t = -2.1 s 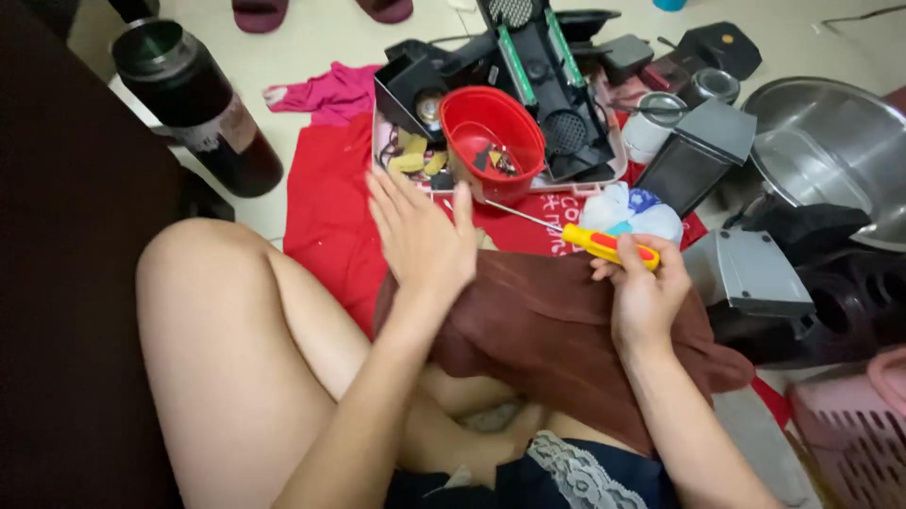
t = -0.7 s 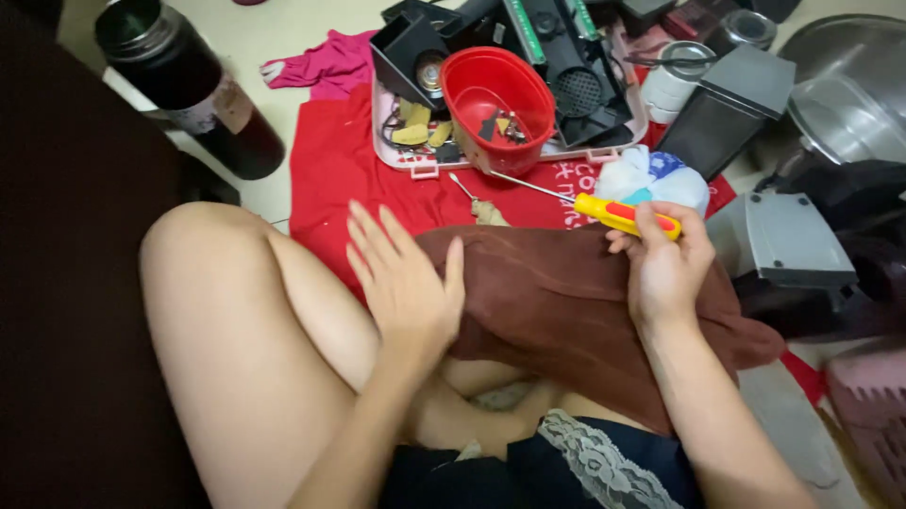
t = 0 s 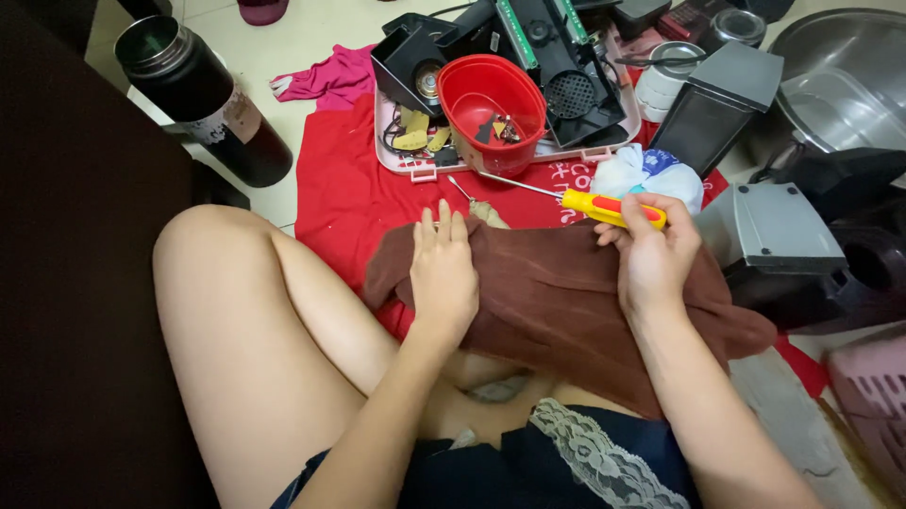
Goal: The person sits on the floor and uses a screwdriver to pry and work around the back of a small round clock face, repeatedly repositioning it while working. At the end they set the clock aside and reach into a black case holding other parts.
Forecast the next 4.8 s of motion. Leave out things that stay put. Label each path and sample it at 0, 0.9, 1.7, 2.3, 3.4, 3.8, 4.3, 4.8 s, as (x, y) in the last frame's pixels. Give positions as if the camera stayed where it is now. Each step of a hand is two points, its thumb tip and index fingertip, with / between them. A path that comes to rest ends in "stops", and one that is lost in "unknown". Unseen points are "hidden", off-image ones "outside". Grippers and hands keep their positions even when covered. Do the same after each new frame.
yellow and red screwdriver: (583, 202) (569, 210) (557, 206) (506, 235) (460, 259) stops
brown towel: (559, 300) (566, 325) (565, 284) stops
small round cream clock: hidden (425, 253) (425, 253) (402, 255) (409, 249) (404, 249) (389, 251) (391, 252)
small screwdriver with beige wrapped handle: (478, 208) (478, 208) (478, 208) (478, 208) (475, 262) (452, 249) (478, 268) (454, 254)
left hand: (455, 247)/(454, 213) (477, 297)/(455, 247) (481, 285)/(442, 210) (458, 288)/(400, 220) (471, 284)/(416, 230) (470, 284)/(417, 231) (469, 280)/(408, 233) (468, 286)/(410, 235)
right hand: (633, 193)/(639, 193) (616, 208)/(619, 204) (595, 221)/(607, 219) (516, 251)/(514, 233) (483, 275)/(486, 264) (468, 270)/(479, 279) (479, 277)/(490, 270) (460, 260)/(475, 276)

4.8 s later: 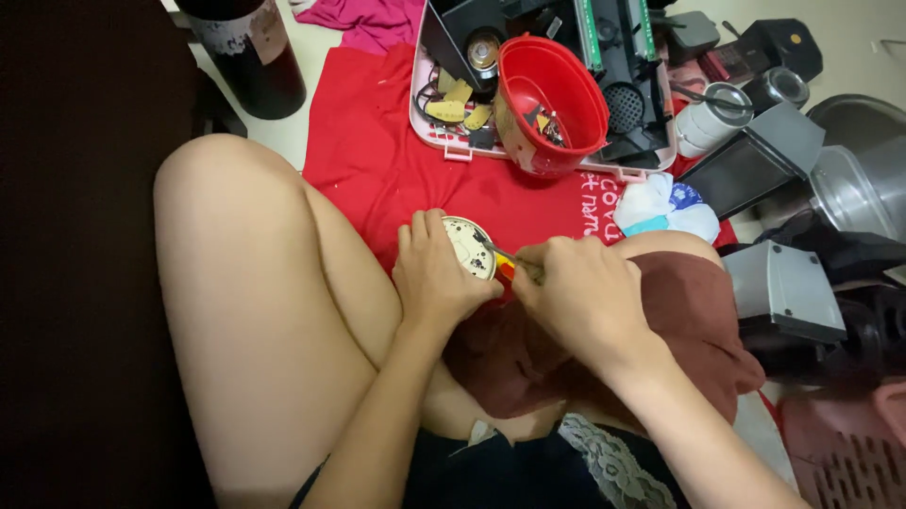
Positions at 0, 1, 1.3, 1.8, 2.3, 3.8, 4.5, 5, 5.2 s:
small screwdriver with beige wrapped handle: (521, 264) (509, 265) (507, 257) (502, 251) (502, 253) (488, 244) (493, 256) (497, 260) (491, 249)
right hand: (520, 269)/(526, 287) (517, 281)/(529, 297) (518, 268)/(534, 287) (517, 264)/(527, 283) (513, 266)/(527, 285) (501, 258)/(512, 271) (511, 272)/(522, 290) (511, 276)/(525, 293) (499, 255)/(518, 271)

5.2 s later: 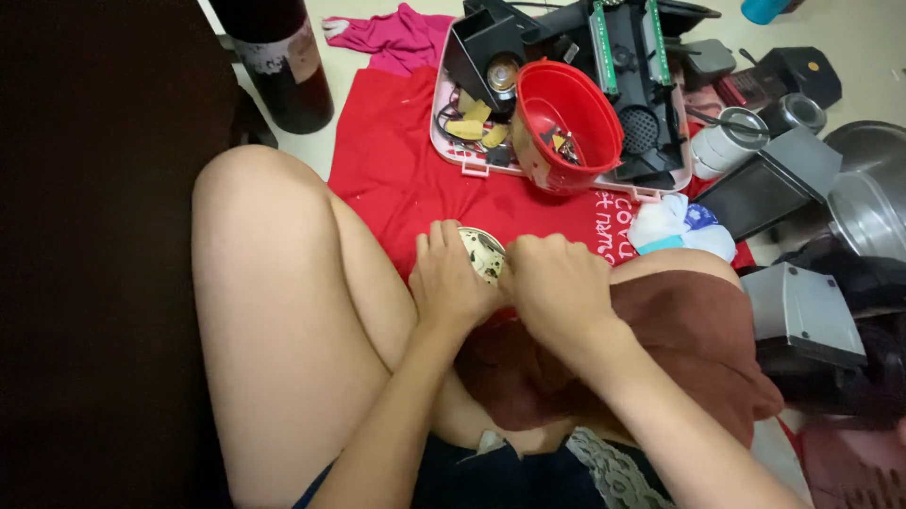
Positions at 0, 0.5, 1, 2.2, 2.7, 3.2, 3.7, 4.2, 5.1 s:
left hand: (512, 282)/(461, 234) (513, 299)/(455, 234) (507, 295)/(454, 233) stops
right hand: (509, 263)/(527, 279) (527, 276)/(538, 298) (522, 284)/(535, 302) (528, 278)/(537, 299) (525, 282)/(541, 281) (518, 269)/(531, 283) (519, 258)/(533, 280) (519, 267)/(529, 277) (520, 271)/(538, 274)

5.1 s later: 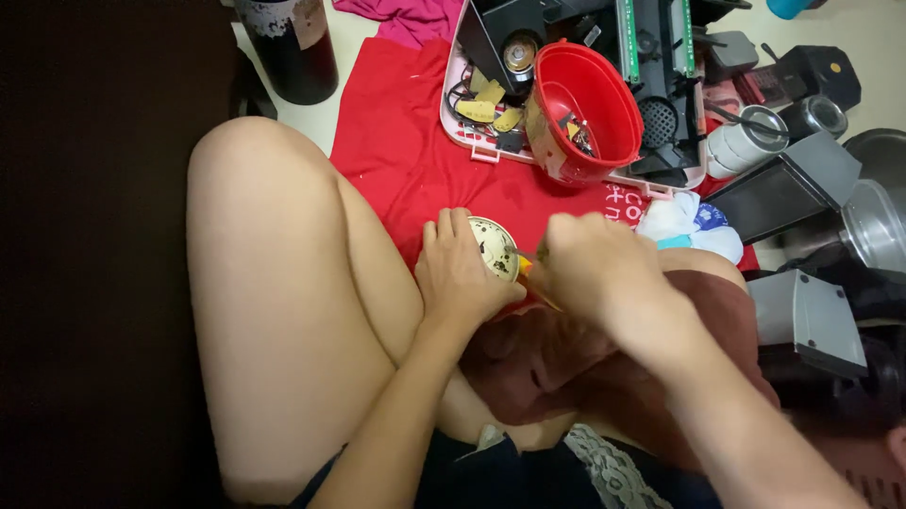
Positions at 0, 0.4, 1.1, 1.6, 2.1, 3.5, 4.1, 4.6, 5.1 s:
small screwdriver with beige wrapped handle: (531, 257) (523, 248) (532, 243) (536, 252) (531, 255) (626, 284) (616, 289) (545, 290) (544, 278)
left hand: (522, 288)/(470, 223) (522, 293)/(472, 224) (525, 296)/(474, 223) (522, 283)/(472, 224) (523, 292)/(472, 227) (418, 139)/(395, 97) (467, 300)/(453, 232) (491, 301)/(442, 204) (516, 295)/(468, 215)
right hand: (544, 267)/(560, 270) (536, 259)/(552, 253) (544, 256)/(551, 265) (549, 271)/(559, 274) (547, 269)/(561, 275) (609, 281)/(616, 261) (604, 283)/(613, 262) (539, 301)/(545, 261) (545, 309)/(539, 303)

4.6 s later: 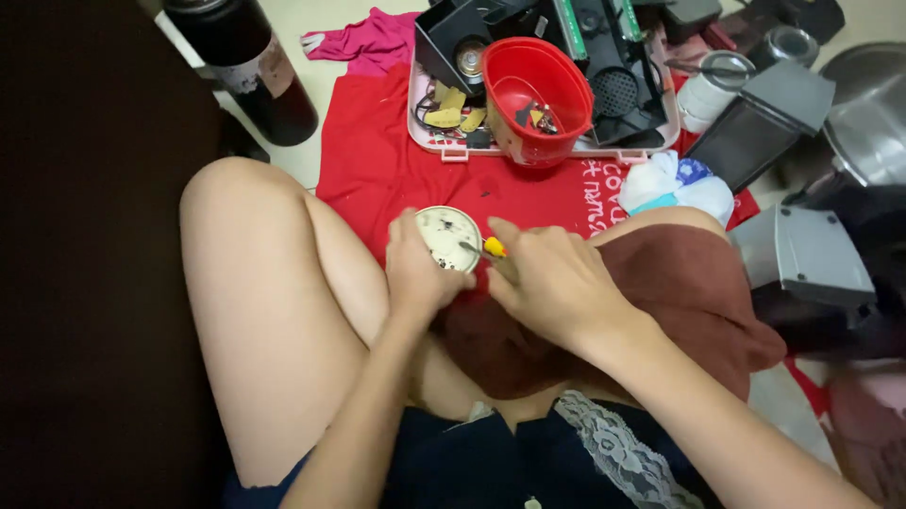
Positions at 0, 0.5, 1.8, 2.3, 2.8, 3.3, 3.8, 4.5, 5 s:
small screwdriver with beige wrapped handle: (498, 263) (497, 253) (486, 243) (485, 255) (479, 251) (477, 243) (482, 247) stops
left hand: (473, 289)/(413, 211) (492, 279)/(437, 216) (493, 276)/(439, 223) (489, 277)/(434, 221) (487, 272)/(436, 223) (485, 269)/(437, 222) (492, 273)/(440, 224) (484, 264)/(437, 223) (483, 262)/(436, 222)
right hand: (491, 273)/(497, 238) (501, 280)/(500, 277) (486, 253)/(493, 261) (485, 269)/(491, 272) (482, 266)/(485, 269) (477, 250)/(479, 253) (476, 256)/(480, 256) (476, 264)/(480, 261) (475, 264)/(481, 265)

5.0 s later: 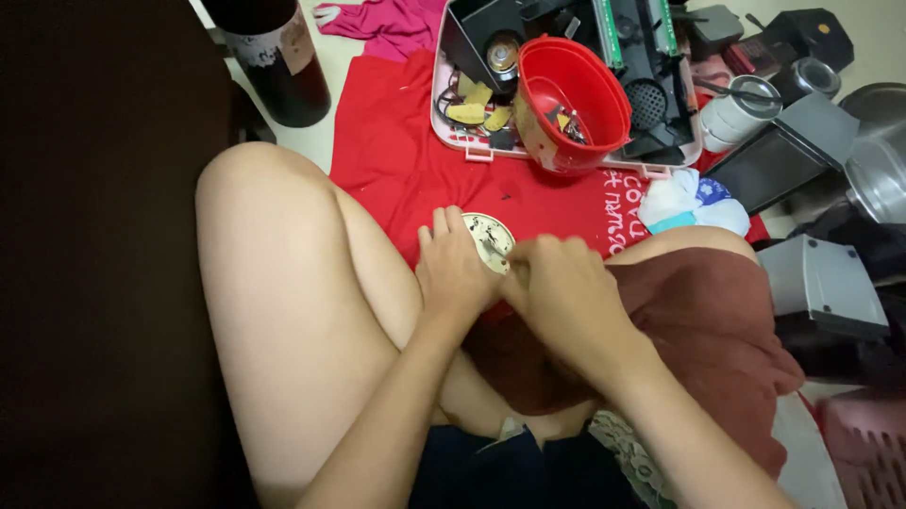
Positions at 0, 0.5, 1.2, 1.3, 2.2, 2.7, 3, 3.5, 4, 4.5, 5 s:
left hand: (506, 270)/(459, 222) (512, 270)/(463, 225) (516, 269)/(463, 225) (518, 261)/(463, 223) (515, 287)/(465, 227) (517, 280)/(468, 227) (522, 289)/(468, 229) (517, 280)/(464, 223) (514, 268)/(465, 223) (511, 283)/(461, 226) (511, 284)/(466, 229)
right hand: (511, 278)/(513, 277) (517, 281)/(517, 286) (516, 269)/(521, 277) (513, 263)/(521, 266) (513, 254)/(516, 273) (518, 266)/(522, 276) (521, 291)/(527, 296) (526, 275)/(526, 284) (517, 261)/(518, 258) (522, 272)/(517, 279) (517, 266)/(521, 273)

